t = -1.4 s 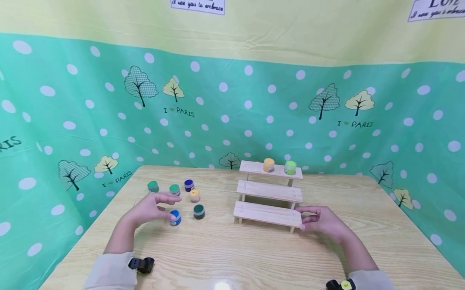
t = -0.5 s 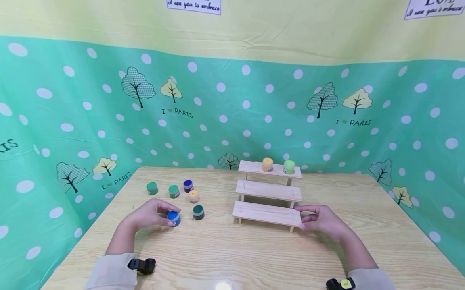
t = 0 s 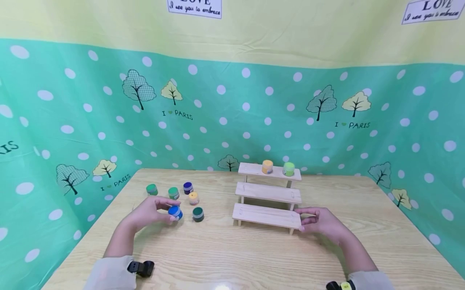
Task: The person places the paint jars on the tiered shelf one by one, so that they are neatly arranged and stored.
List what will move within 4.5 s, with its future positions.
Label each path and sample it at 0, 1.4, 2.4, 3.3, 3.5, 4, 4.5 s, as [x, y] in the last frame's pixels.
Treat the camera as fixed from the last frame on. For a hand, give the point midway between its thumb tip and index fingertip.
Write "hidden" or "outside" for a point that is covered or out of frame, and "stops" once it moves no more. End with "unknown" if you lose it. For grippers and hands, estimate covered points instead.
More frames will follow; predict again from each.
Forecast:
blue paint jar: [175, 213] [196, 204] [214, 202] [230, 184] [233, 181] [237, 172] [243, 167]
left hand: [174, 212] [193, 205] [213, 203] [230, 185] [233, 181] [237, 172] [243, 166]

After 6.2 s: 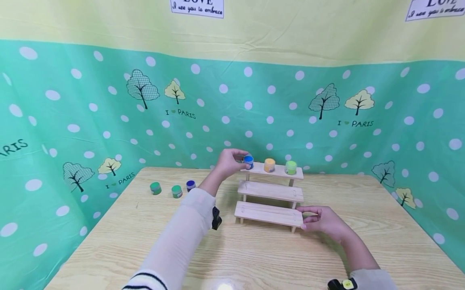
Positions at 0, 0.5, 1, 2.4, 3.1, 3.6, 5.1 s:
left hand: [246, 161] [241, 159] [231, 163] [195, 184] [172, 187] [163, 187] [154, 188]

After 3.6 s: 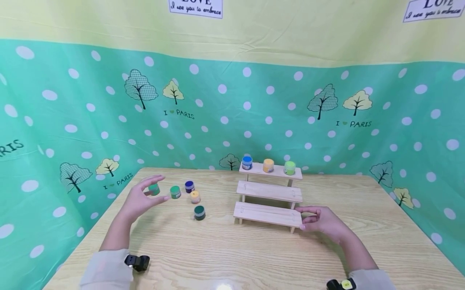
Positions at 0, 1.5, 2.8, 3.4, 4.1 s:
green paint jar: [154, 188] [154, 188] [155, 188] [163, 188] [176, 191]
left hand: [161, 187] [153, 189] [153, 188] [161, 188] [174, 192]

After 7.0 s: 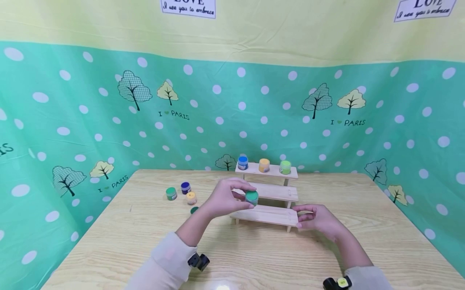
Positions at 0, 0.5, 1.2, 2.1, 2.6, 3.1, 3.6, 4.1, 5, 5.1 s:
green paint jar: [251, 197] [265, 195] [274, 189] [284, 189] stops
left hand: [252, 201] [266, 198] [275, 190] [285, 190] [288, 190] [283, 187] [273, 185] [261, 189] [230, 190] [226, 190]

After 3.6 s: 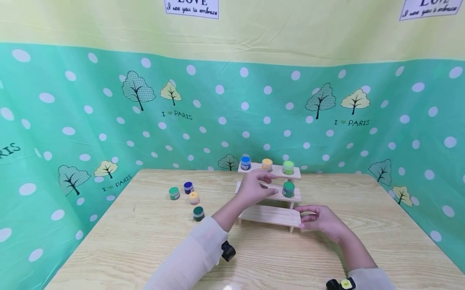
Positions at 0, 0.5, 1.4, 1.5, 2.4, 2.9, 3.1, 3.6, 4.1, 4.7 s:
left hand: [276, 185] [263, 189] [232, 190] [229, 190] [205, 200] [199, 204] [197, 207] [196, 213] [197, 215] [199, 209]

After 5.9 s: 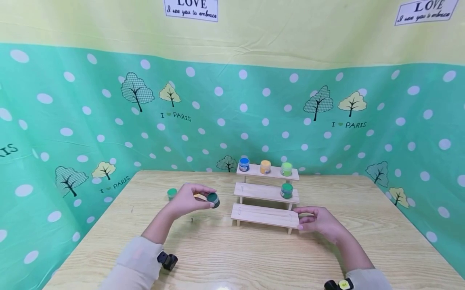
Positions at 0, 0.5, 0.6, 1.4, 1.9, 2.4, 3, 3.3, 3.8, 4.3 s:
dark green paint jar: [213, 200] [224, 197] [227, 196] [247, 189] [255, 188] [259, 188] [265, 189] stops
left hand: [211, 200] [222, 197] [225, 196] [247, 190] [255, 188] [260, 187] [264, 189] [264, 187] [262, 187] [249, 187]

